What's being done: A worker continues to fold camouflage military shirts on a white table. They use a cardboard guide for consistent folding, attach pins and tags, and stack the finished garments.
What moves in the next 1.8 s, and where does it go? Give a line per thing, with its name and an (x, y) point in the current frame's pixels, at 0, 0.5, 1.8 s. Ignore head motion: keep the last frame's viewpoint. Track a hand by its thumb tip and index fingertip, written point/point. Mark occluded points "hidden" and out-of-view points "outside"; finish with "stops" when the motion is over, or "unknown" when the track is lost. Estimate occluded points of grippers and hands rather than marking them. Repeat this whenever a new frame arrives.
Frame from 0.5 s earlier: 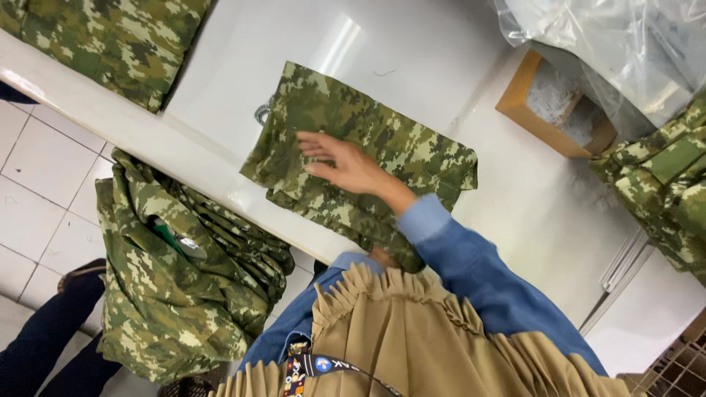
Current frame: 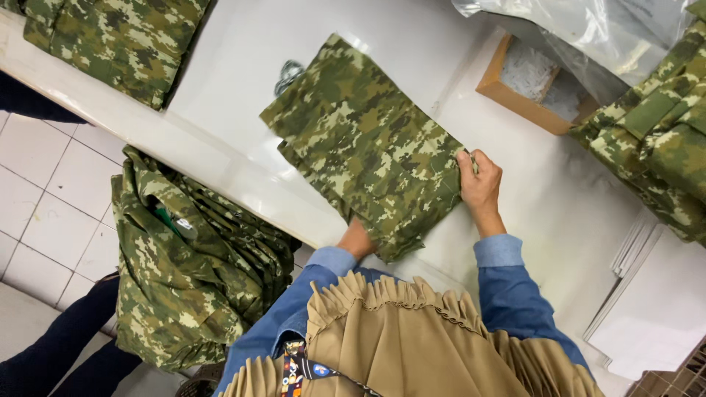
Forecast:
folded camouflage shirt: (364, 149) (408, 147) (429, 183)
left hand: (366, 218)/(369, 196) (368, 232)/(360, 234) (395, 133)/(394, 124)
right hand: (463, 157)/(467, 175) (485, 218)/(477, 232) (443, 154)/(450, 128)

